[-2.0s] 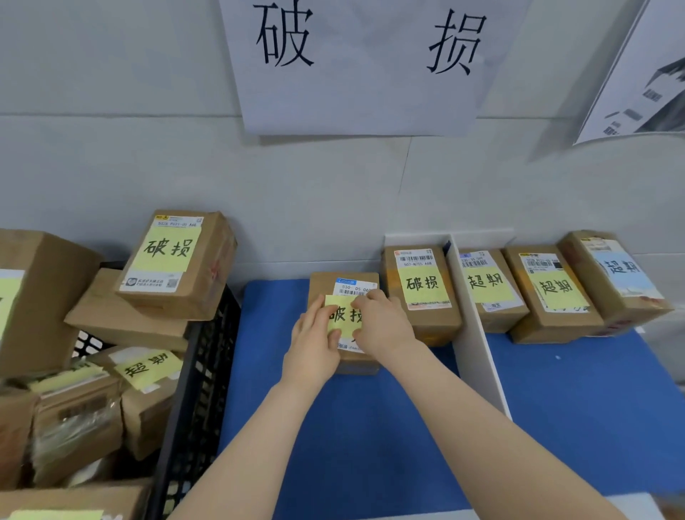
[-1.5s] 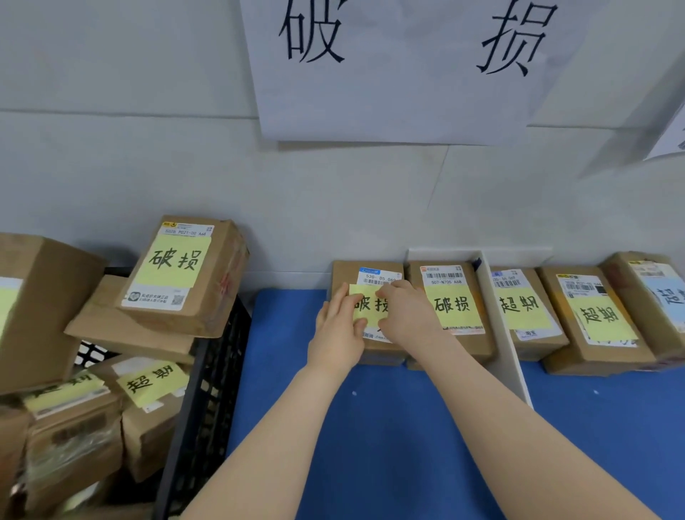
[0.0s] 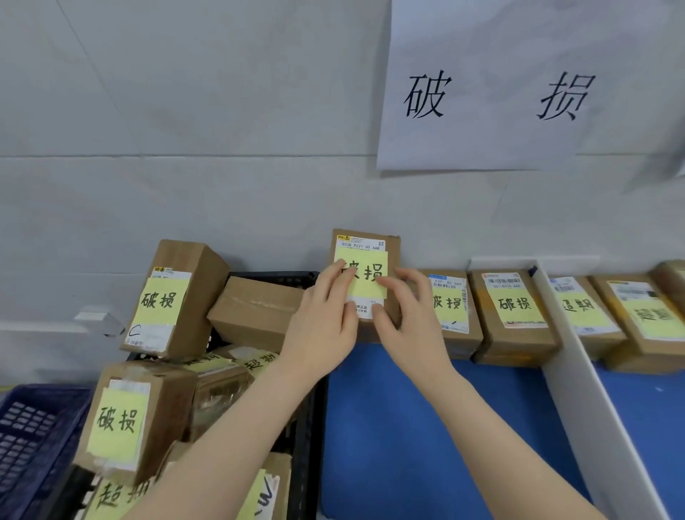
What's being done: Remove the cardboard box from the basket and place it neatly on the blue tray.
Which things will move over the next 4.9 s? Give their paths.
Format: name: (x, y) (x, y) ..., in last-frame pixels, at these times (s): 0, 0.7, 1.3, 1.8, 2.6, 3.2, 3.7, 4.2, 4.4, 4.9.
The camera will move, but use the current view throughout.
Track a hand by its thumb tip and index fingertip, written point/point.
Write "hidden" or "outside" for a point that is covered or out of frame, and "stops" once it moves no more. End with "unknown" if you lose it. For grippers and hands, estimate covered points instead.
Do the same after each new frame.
small cardboard box with QR label and yellow 破损 note: (364, 281) (371, 346) (375, 312) stops
long cardboard box with yellow 破损 note and C mark: (174, 299) (174, 299) (174, 299) (174, 299) (188, 294) (197, 250) (394, 285) (509, 450) (519, 452) (536, 416)
left hand: (352, 299)/(352, 265) (368, 359)/(360, 328) (371, 318)/(364, 296) (350, 284)/(359, 265) (144, 311)/(156, 279) (154, 270)/(167, 233) (386, 329)/(387, 285) (543, 499)/(532, 449) (543, 495)/(541, 460) (560, 445)/(560, 416)
right hand: (376, 305)/(377, 280) (387, 363)/(380, 336) (393, 317)/(384, 299) (396, 314)/(384, 294) (169, 327)/(164, 296) (183, 288)/(180, 249) (414, 341)/(412, 297) (565, 518)/(533, 467) (572, 516)/(541, 465) (585, 457)/(556, 412)

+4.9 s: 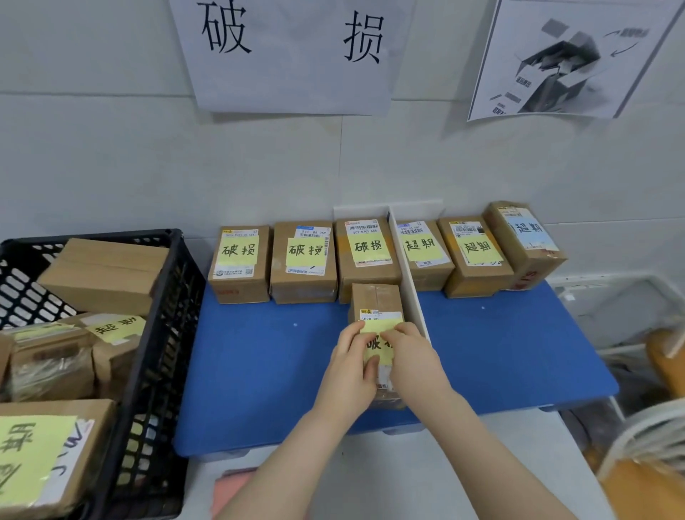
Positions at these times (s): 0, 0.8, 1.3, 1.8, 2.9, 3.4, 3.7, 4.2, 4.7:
long cardboard box with yellow 破损 note and C mark: (378, 339) (389, 327) (377, 335) stops
flat cardboard box with yellow 超期 note and scribble: (43, 456) (43, 456) (40, 447) (41, 444) (267, 366) (449, 360) (524, 350) (509, 321) (468, 337)
left hand: (376, 354)/(380, 332) (378, 342)/(372, 314) outside (25, 487)/outside (238, 396)/(263, 353) (483, 404)/(492, 348) (584, 384)/(593, 334) (531, 332)/(552, 301) (474, 333)/(483, 312)
right hand: (395, 361)/(381, 330) (389, 340)/(384, 312) (90, 412)/(54, 403) (23, 444)/outside (292, 392)/(283, 344) (528, 398)/(521, 347) (617, 383)/(607, 336) (579, 339)/(569, 303) (510, 339)/(497, 317)

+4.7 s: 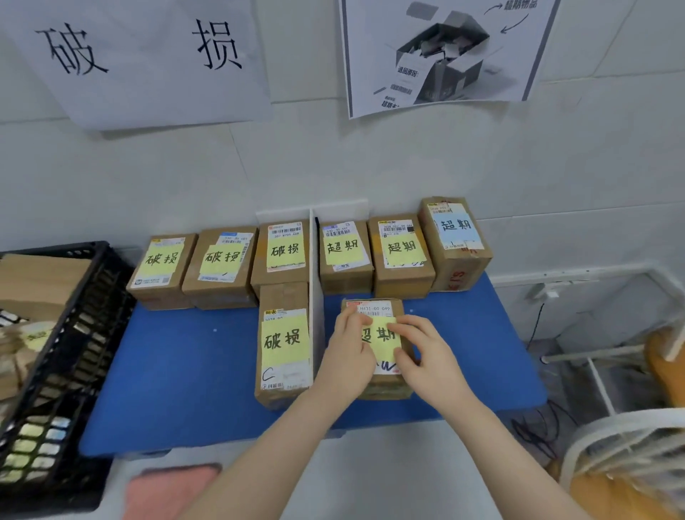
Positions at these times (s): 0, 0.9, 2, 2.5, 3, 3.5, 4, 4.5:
flat cardboard box with yellow 超期 note and scribble: (376, 343) (351, 317) (342, 311) stops
left hand: (359, 341)/(372, 319) (343, 312)/(344, 289) (148, 427)/(137, 396) outside outside outside outside outside
right hand: (398, 347)/(388, 323) (372, 323)/(362, 300) (201, 389)/(186, 360) (6, 426)/outside outside outside outside outside

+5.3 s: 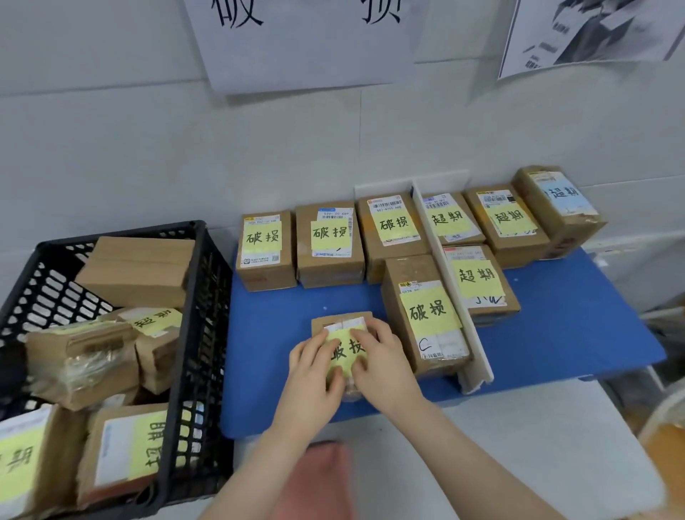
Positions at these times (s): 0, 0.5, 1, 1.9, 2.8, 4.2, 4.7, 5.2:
taped cardboard box with yellow 破损 note: (345, 350) (351, 319) (356, 304) (348, 309) stops
tape-wrapped cardboard box with yellow 超期 note: (84, 362) (84, 362) (84, 362) (67, 361) (52, 359) (507, 360) (657, 304) (657, 306)
left hand: (339, 366)/(340, 337) (346, 331)/(343, 304) (350, 318)/(347, 292) (59, 348)/(57, 341) (45, 373)/(37, 346) (456, 387)/(469, 315) (587, 322)/(599, 260) (638, 323)/(623, 279)
right hand: (359, 357)/(351, 325) (370, 316)/(359, 291) (366, 301)/(362, 287) (120, 329)/(93, 318) (69, 360)/(54, 334) (513, 382)/(512, 324) (650, 329)/(653, 271) (657, 322)/(646, 284)

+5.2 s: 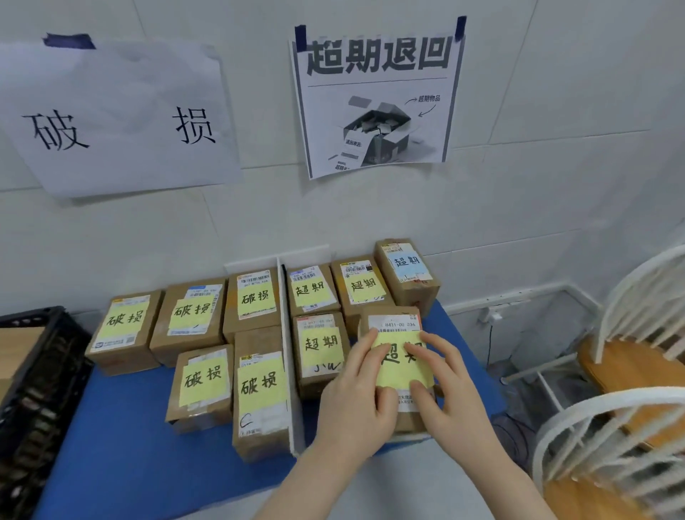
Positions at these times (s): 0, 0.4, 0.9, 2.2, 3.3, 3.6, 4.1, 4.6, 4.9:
tape-wrapped cardboard box with yellow 超期 note: (396, 367) (399, 373) (388, 355) (376, 350) stops
left hand: (384, 384)/(390, 342) (398, 390)/(394, 359) (386, 383)/(381, 359) outside/(7, 503) outside outside outside outside outside
right hand: (415, 380)/(405, 346) (412, 381)/(402, 354) (397, 362)/(390, 334) (73, 489)/(54, 455) outside outside outside outside outside

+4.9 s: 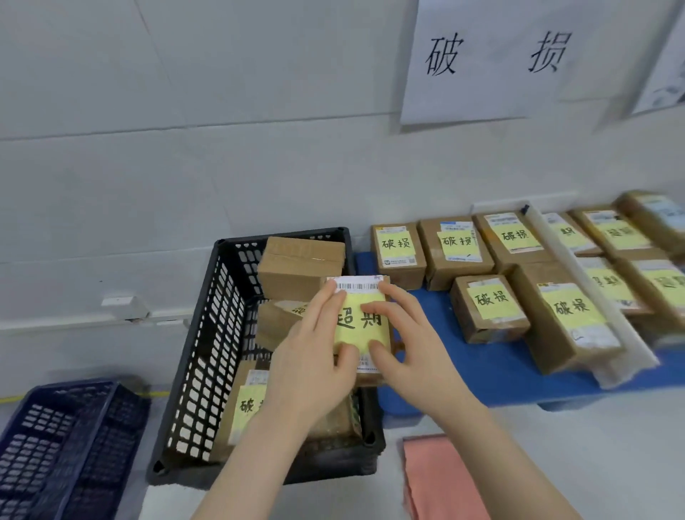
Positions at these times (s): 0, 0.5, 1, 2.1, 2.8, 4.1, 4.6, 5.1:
small cardboard box with barcode and yellow 超期 note: (359, 325) outside outside outside outside hidden hidden hidden
slim cardboard box with black tape and yellow 破损 note: (245, 410) (245, 410) (245, 410) (245, 410) (245, 410) (245, 410) (245, 410) (261, 403)
left hand: (350, 343)/(346, 287) (623, 394)/(609, 328) outside outside outside (423, 379)/(403, 373) (314, 390)/(304, 377) (243, 420)/(251, 383)
right hand: (374, 342)/(363, 307) (662, 404)/(630, 359) outside outside outside (445, 342)/(421, 320) (357, 349)/(334, 336) (274, 405)/(265, 389)

